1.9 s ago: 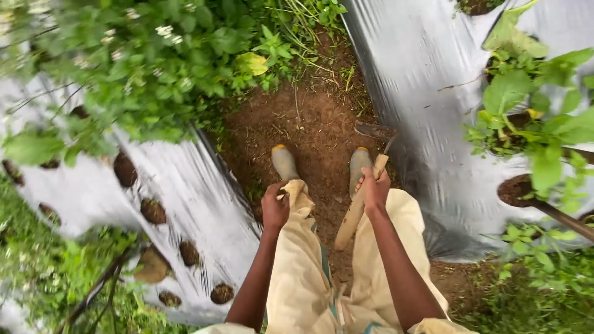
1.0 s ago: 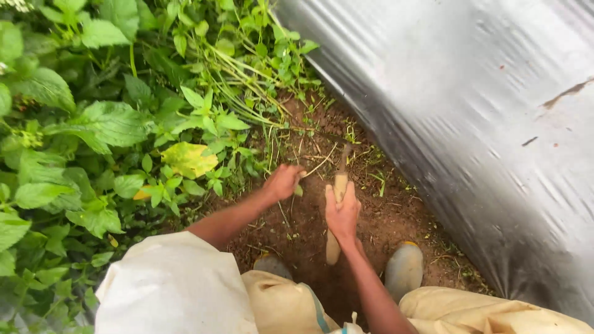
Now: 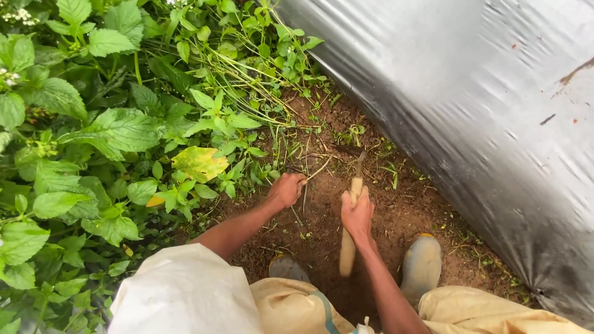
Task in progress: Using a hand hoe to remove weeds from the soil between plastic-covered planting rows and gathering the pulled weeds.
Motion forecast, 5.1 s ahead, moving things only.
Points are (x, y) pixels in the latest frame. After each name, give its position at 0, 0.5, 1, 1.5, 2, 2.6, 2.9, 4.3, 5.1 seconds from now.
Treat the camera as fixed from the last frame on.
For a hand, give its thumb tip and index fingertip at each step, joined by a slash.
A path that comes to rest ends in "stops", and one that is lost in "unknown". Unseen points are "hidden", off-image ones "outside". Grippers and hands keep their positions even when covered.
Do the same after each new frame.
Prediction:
hand hoe with wooden handle: (355, 197) (365, 186) (358, 167) (353, 170) (345, 179) (340, 207) (337, 201) (331, 183) (335, 227)
bunch of long green weed stalks: hidden (233, 101) (233, 101) (248, 123) (251, 125) (262, 162) (265, 168) (285, 205) (292, 232)
thin pale dry stem: (317, 171) (319, 156) (295, 120) hidden hidden hidden hidden hidden hidden
left hand: (302, 186)/(306, 187) (311, 175)/(318, 163) (301, 151)/(300, 146) (311, 163)/(312, 162) (311, 168)/(309, 164) (314, 198)/(315, 201) (318, 192)/(319, 180) (297, 222)/(299, 215) (280, 251)/(284, 227)
right hand: (345, 195)/(351, 194) (355, 182)/(358, 184) (344, 164)/(350, 171) (343, 162)/(346, 158) (337, 173)/(339, 172) (331, 192)/(330, 198) (332, 188)/(329, 196) (320, 168)/(322, 176) (329, 213)/(333, 218)

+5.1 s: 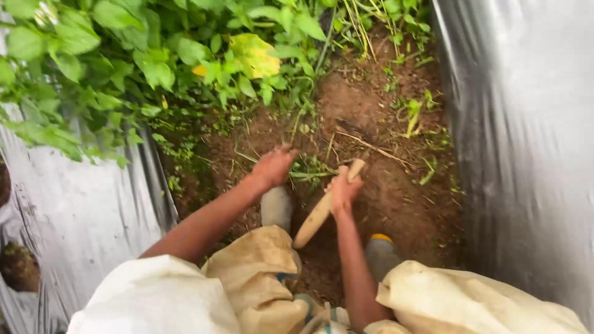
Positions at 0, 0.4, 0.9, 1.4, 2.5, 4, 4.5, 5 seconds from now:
hand hoe with wooden handle: (342, 184) (333, 210) (328, 209) (272, 224) (331, 184) (307, 208) (335, 196) (306, 207)
bunch of long green weed stalks: (304, 170) (307, 167) (307, 167) (280, 166) (282, 180) (268, 167) (252, 162) (270, 171)
left hand: (282, 175)/(297, 158) (297, 185)/(313, 181) (265, 203)/(269, 178) (257, 197)/(264, 165) (269, 195)/(277, 185) (259, 191)/(261, 178) (233, 189)/(232, 175) (236, 215)/(224, 186)
right hand: (344, 169)/(345, 175) (340, 194)/(334, 201) (340, 193)/(336, 198) (268, 211)/(268, 217) (331, 166)/(329, 174) (287, 213)/(292, 197) (320, 198)/(321, 202) (291, 200)/(295, 204)

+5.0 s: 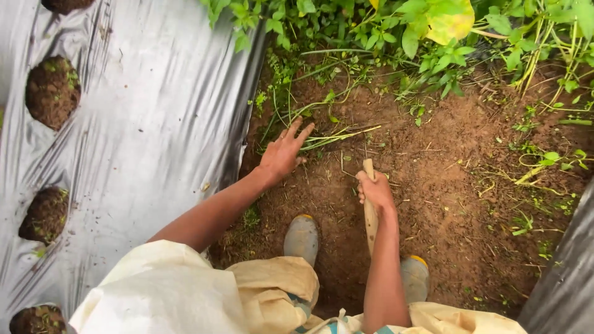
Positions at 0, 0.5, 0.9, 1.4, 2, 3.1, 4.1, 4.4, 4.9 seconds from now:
hand hoe with wooden handle: (370, 190) (417, 211) (379, 188) (409, 195) (333, 193) (377, 193) (307, 186) (355, 187) (349, 190)
bunch of long green weed stalks: (317, 139) (338, 136) (321, 141) (312, 134) (313, 147) (322, 133) (319, 125) (297, 144) (289, 150)
left hand: (303, 160)/(311, 124) (329, 148)/(320, 142) (303, 153)/(303, 151) (334, 164)/(356, 140) (313, 135)/(287, 106) (324, 151)/(327, 149) (319, 145)/(317, 144) (309, 143)/(311, 142) (294, 141)/(299, 140)
right hand: (358, 176)/(359, 182) (396, 196)/(398, 201) (367, 180)/(368, 185) (394, 184)/(395, 188) (338, 172)/(334, 179) (366, 182)/(364, 189) (316, 166)/(312, 173) (380, 174)/(371, 180) (363, 173)/(358, 179)

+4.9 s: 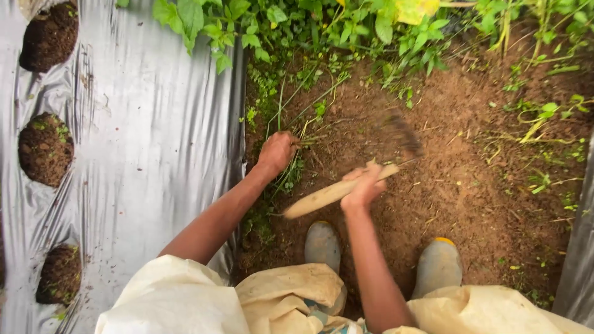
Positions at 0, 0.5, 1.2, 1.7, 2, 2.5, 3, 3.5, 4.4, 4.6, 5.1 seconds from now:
hand hoe with wooden handle: (360, 183) (358, 181) (360, 185) (366, 186) (353, 190) (333, 201) (365, 184) (378, 174) (385, 186) (369, 199) (342, 184)
bunch of long green weed stalks: (291, 158) (283, 152) (307, 156) (307, 156) (306, 157) (306, 160) (309, 174) (302, 185) (302, 185) (297, 184) (281, 146)
left hand: (295, 148)/(299, 146) (278, 138)/(278, 132) (301, 180)/(298, 141) (299, 188)/(290, 152) (295, 188)/(289, 153) (297, 193)/(293, 157) (301, 168)/(287, 132) (332, 144)/(329, 135) (297, 154)/(294, 139) (303, 147)/(294, 122) (296, 176)/(287, 146)
right hand: (370, 163)/(366, 170) (361, 160)/(358, 166) (359, 166)/(363, 169) (372, 164)/(370, 167) (350, 169)/(350, 173) (326, 180)/(327, 185) (346, 173)/(350, 178) (365, 180)/(367, 169) (367, 189)/(368, 191) (354, 198)/(355, 200) (326, 167)/(328, 172)

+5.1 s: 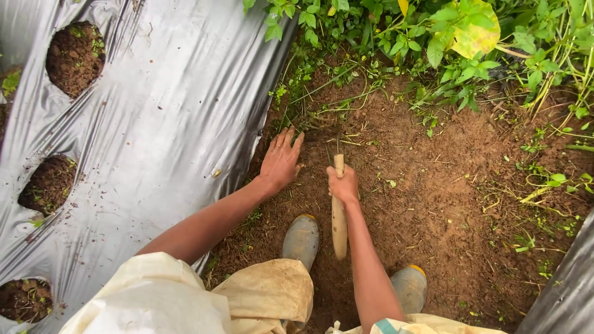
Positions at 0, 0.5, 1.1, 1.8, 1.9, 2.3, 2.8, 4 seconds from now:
hand hoe with wooden handle: (339, 190) (392, 189) (401, 169) (373, 116) (374, 108) (364, 89) (372, 81) (381, 88)
bunch of long green weed stalks: (295, 135) (304, 141) (314, 149) (312, 135) stops
left hand: (300, 168)/(301, 137) (362, 149)/(362, 145) (320, 139)/(327, 139) (324, 119)/(319, 103) (328, 104)/(325, 90) (377, 21)/(383, 10) (303, 62)/(310, 40) (306, 100)/(302, 109)
right hand: (330, 169)/(330, 174) (372, 187)/(377, 190) (390, 154)/(390, 163) (367, 86)/(368, 98) (372, 78)/(371, 89) (358, 42)/(354, 46) (367, 50)/(364, 62) (378, 67)/(378, 74)

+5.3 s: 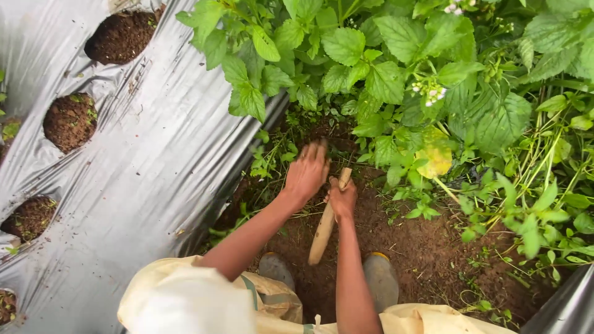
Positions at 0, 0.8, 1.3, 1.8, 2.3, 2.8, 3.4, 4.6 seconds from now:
hand hoe with wooden handle: (336, 197) (341, 203) (332, 204) (349, 198) (347, 204) (341, 207) (333, 217) (342, 206)
left hand: (329, 161)/(324, 142) (299, 180)/(299, 173) (327, 175)/(331, 155) (338, 170)/(335, 159) (326, 170)/(327, 159) (324, 187)/(321, 180) (308, 181)/(308, 177) (311, 217)/(311, 195)
right hand: (333, 179)/(332, 183) (338, 184)/(338, 189) (333, 186)/(330, 190) (349, 176)/(350, 181) (346, 183)/(346, 189) (341, 187)/(341, 190) (336, 199)/(331, 207) (332, 189)/(336, 193)

